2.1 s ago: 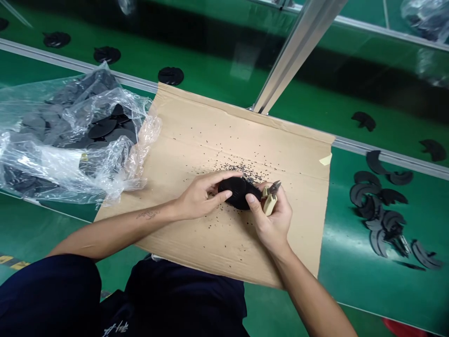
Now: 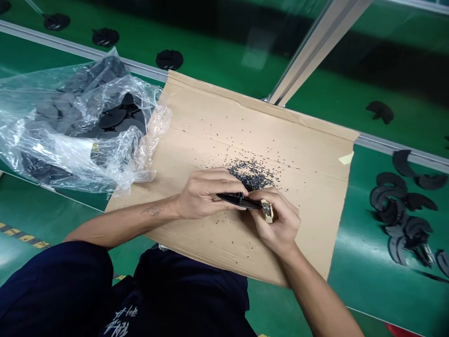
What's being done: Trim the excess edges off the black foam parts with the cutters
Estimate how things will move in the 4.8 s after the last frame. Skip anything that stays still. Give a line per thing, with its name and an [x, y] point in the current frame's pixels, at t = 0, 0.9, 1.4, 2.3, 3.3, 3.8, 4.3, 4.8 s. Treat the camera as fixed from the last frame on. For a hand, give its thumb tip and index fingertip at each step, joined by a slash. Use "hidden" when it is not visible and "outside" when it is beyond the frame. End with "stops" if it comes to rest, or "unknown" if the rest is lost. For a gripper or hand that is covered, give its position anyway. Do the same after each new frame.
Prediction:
small cutters with cream handles: [267, 210] [275, 210] [271, 213] [261, 198] [258, 214] [264, 198] stops
round black foam assembly: [239, 199] [235, 198] [232, 211] [235, 193] [241, 193] [240, 196] [242, 201] [235, 189]
left hand: [246, 202]/[252, 194] [249, 212]/[253, 193] [249, 203]/[249, 206] [246, 201]/[254, 188] [237, 187]/[245, 187] [233, 189]/[257, 187] [232, 191]/[258, 193] [241, 199]/[253, 189]
right hand: [248, 200]/[249, 198] [253, 199]/[256, 198] [248, 204]/[251, 204] [258, 191]/[254, 184] [255, 199]/[251, 203] [265, 191]/[256, 184] [261, 192]/[257, 183] [269, 191]/[259, 187]

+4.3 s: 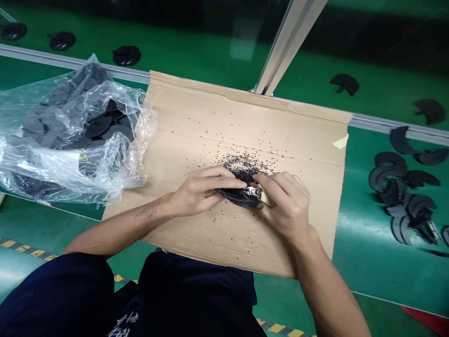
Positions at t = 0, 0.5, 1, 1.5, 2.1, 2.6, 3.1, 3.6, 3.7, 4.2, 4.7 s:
small cutters with cream handles: [257, 193] [257, 190] [253, 185] [245, 190] [259, 183] [329, 177] [286, 180] [288, 186] [286, 191] [277, 191] [269, 196]
round black foam assembly: [239, 196] [233, 185] [185, 50] [164, 61] stops
curved black foam part: [344, 83] [344, 83] [344, 83] [344, 83] [333, 94] [315, 125] [258, 172] [257, 180] [253, 183] [251, 184] [244, 189]
oval black foam piece: hidden hidden hidden hidden hidden hidden [124, 119] [189, 151] [228, 170] [232, 176] [231, 183]
left hand: [225, 187]/[248, 186] [234, 194]/[244, 183] [189, 48]/[191, 42] [332, 122]/[307, 121] [319, 96]/[319, 98] [320, 121]/[314, 126] [113, 122]/[119, 120] [187, 149]/[179, 120] [224, 167]/[222, 152] [231, 177]/[230, 161] [233, 183]/[235, 170]
right hand: [255, 185]/[249, 176] [262, 183]/[252, 180] [264, 182]/[255, 181] [256, 191]/[251, 186] [267, 184]/[264, 182] [314, 168]/[331, 150] [264, 170]/[266, 173] [266, 176]/[269, 179] [263, 180]/[265, 182] [256, 180]/[259, 185] [248, 185]/[254, 189]

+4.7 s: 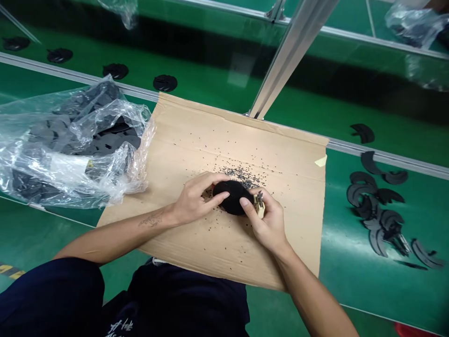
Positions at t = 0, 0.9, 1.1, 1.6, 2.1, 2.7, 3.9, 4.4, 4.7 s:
small cutters with cream handles: [260, 205] [260, 218] [258, 222] [254, 218] [266, 204] [244, 207] [263, 212] [246, 206] [243, 207]
curved black foam part: [237, 198] [236, 202] [235, 205] [229, 206] [227, 194] [224, 206] [229, 203] [230, 209] [231, 214]
left hand: [228, 192]/[230, 181] [234, 207]/[240, 189] [232, 206]/[237, 193] [227, 206]/[234, 199] [228, 199]/[237, 184] [228, 209]/[239, 202] [220, 197]/[235, 196] [225, 204]/[238, 200] [227, 207]/[238, 205]
right hand: [241, 195]/[246, 199] [240, 205]/[239, 204] [240, 208]/[239, 205] [239, 208]/[234, 207] [247, 197]/[243, 192] [243, 196]/[239, 193] [243, 205]/[240, 202] [248, 197]/[241, 195] [243, 195]/[244, 198]

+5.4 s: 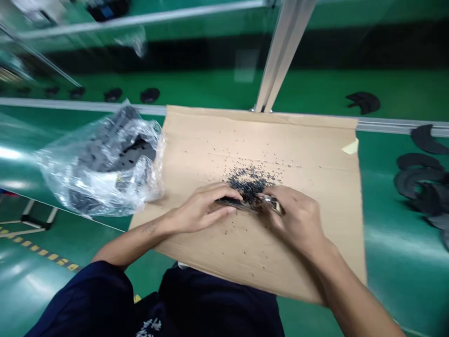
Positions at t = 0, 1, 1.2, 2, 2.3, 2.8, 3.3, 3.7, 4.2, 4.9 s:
small cutters with cream handles: [271, 203] [263, 198] [261, 199] [281, 205] [286, 201] [287, 205] [291, 202] [289, 196] [272, 189] [284, 198]
curved black foam part: [236, 204] [181, 95] stops
curved black foam part: [364, 102] [364, 102] [376, 108] [257, 195] [262, 189] [260, 191] [262, 195] [263, 194] [249, 183] [257, 189]
oval black foam piece: hidden hidden hidden hidden hidden [132, 150] [223, 177] [228, 164] [224, 217] [233, 200]
left hand: [233, 209]/[243, 200] [348, 133]/[332, 135] [375, 109]/[376, 110] [175, 154]/[174, 158] [132, 135]/[135, 140] [123, 142]/[127, 141] [215, 180]/[218, 181] [218, 155]/[226, 166] [211, 159]/[217, 173] [218, 203]/[221, 205]
right hand: [265, 196]/[261, 197] [272, 200]/[262, 192] [271, 199]/[265, 194] [259, 199]/[259, 195] [262, 192]/[267, 193] [265, 197]/[266, 197] [262, 199]/[274, 205] [262, 192]/[269, 195] [251, 189]/[252, 180] [260, 191]/[258, 184]

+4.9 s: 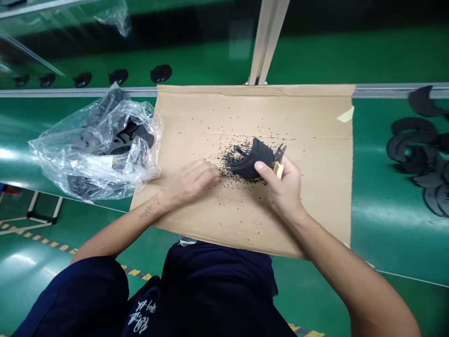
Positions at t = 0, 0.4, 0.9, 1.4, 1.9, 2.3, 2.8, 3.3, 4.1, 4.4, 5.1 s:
small cutters with cream handles: [279, 163] [269, 171] [266, 171] [269, 173] [273, 182] [269, 181] [271, 179] [270, 169] [259, 177] [264, 173] [264, 189]
curved black foam part: [253, 160] [247, 162] [239, 158] [238, 164] [239, 164] [235, 168] [236, 167] [231, 164] [234, 169] [232, 166] [227, 182]
oval black foam piece: [230, 172] [235, 160] [231, 161] [233, 168] hidden hidden hidden hidden hidden hidden hidden
left hand: [216, 176]/[218, 178] [241, 150]/[240, 143] [238, 157]/[241, 145] [244, 170]/[249, 154] [242, 175]/[249, 156] [238, 175]/[245, 163] [242, 179]/[247, 163] [239, 169]/[245, 157] [244, 178]/[252, 170] [245, 177]/[250, 168] [244, 182]/[243, 183]
right hand: [255, 158]/[253, 154] [245, 167]/[250, 169] [241, 167]/[251, 173] [245, 169]/[251, 167] [250, 176]/[249, 171] [249, 178]/[246, 173] [247, 177]/[246, 174] [259, 165]/[254, 157] [253, 165]/[254, 170] [258, 166]/[253, 172] [244, 183]/[244, 186]

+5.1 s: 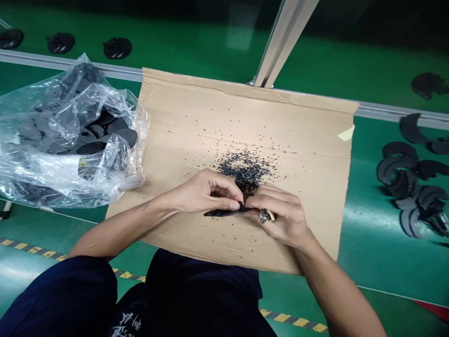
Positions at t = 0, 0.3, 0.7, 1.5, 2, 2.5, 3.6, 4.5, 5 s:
small cutters with cream handles: [266, 215] [265, 196] [269, 197] [259, 193] [254, 194] [278, 182] [276, 170] [318, 163] [312, 191]
curved black foam part: [227, 210] [234, 192] [241, 181] [247, 197] [247, 200] [224, 156] [245, 183] hidden hidden
left hand: [245, 206]/[241, 202] [247, 198]/[248, 184] [240, 183]/[234, 172] [234, 189]/[254, 186] [233, 191]/[255, 189] [217, 156]/[228, 151] [258, 170]/[242, 173] [256, 225]/[263, 208] [257, 251]/[268, 231]
right hand: [244, 204]/[243, 208] [245, 189]/[248, 187] [249, 187]/[248, 186] [262, 184]/[254, 181] [259, 183]/[256, 182] [273, 174]/[274, 174] [277, 172]/[275, 163] [311, 166]/[316, 161] [319, 188]/[315, 180]

